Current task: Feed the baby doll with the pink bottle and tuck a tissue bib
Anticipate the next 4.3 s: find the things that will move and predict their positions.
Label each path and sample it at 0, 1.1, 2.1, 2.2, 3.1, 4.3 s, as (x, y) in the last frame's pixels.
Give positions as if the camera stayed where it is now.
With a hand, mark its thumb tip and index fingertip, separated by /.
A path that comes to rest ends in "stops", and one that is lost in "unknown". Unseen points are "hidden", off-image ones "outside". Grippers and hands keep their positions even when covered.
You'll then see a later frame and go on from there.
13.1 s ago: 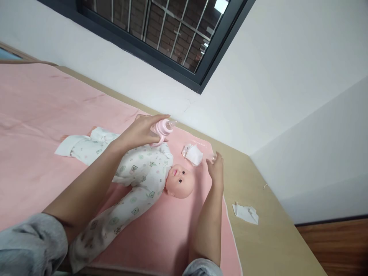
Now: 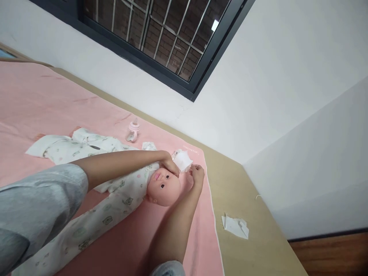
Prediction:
white tissue: (182, 160) (172, 162) (162, 159) (163, 156) (146, 181) (148, 179)
right hand: (193, 164)/(192, 166) (181, 158)/(179, 158) (170, 149)/(171, 137) (170, 146)/(175, 133) (175, 152)/(181, 141) (168, 168)/(166, 162)

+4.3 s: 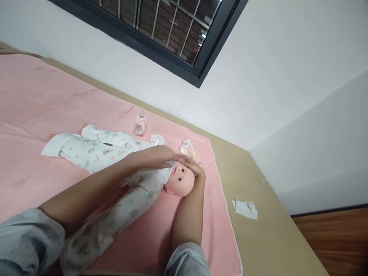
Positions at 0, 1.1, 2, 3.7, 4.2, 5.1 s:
left hand: (170, 163)/(168, 166) (169, 167)/(166, 173) (168, 162)/(168, 167) (162, 162)/(165, 165) (160, 159)/(163, 166) (168, 165)/(169, 168)

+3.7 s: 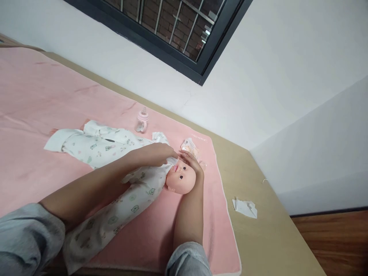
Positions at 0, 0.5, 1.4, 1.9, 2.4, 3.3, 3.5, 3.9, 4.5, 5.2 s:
clear bottle cap: (203, 165) (203, 165) (203, 165) (203, 165) (203, 165) (203, 165) (203, 165) (203, 165) (203, 165) (212, 167)
white tissue: (168, 165) (170, 165) (171, 168) (173, 155) (175, 147) (197, 143) (196, 141) (192, 147) stops
left hand: (164, 160)/(167, 163) (162, 157)/(165, 164) (170, 162)/(171, 166) (176, 150)/(179, 151) (173, 145)/(179, 146) (147, 114)/(150, 110) (146, 112)/(148, 109) (143, 111)/(145, 110) (134, 109)/(134, 106) (137, 115)/(134, 103)
right hand: (183, 153)/(182, 150) (183, 154)/(182, 150) (183, 153)/(182, 150) (193, 150)/(191, 145) (178, 151)/(180, 134) (205, 137)/(209, 133) (205, 138)/(204, 134) (201, 148)/(198, 146) (208, 157)/(211, 156) (202, 165)/(210, 159)

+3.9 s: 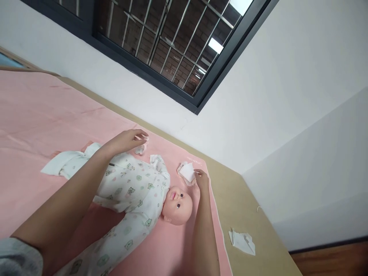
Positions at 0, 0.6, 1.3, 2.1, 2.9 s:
pink baby bottle: (141, 145) (141, 145) (141, 145) (144, 143) (186, 170)
clear bottle cap: (201, 193) (201, 193) (208, 196) (214, 199) hidden
left hand: (148, 140)/(149, 137) (139, 136)/(138, 133) (139, 140)/(137, 128) (146, 146)/(143, 131) (182, 176)/(188, 149)
right hand: (196, 173)/(194, 171) (202, 182)/(205, 181) (197, 191)/(205, 184) (200, 189)/(209, 187) (211, 171)/(220, 160)

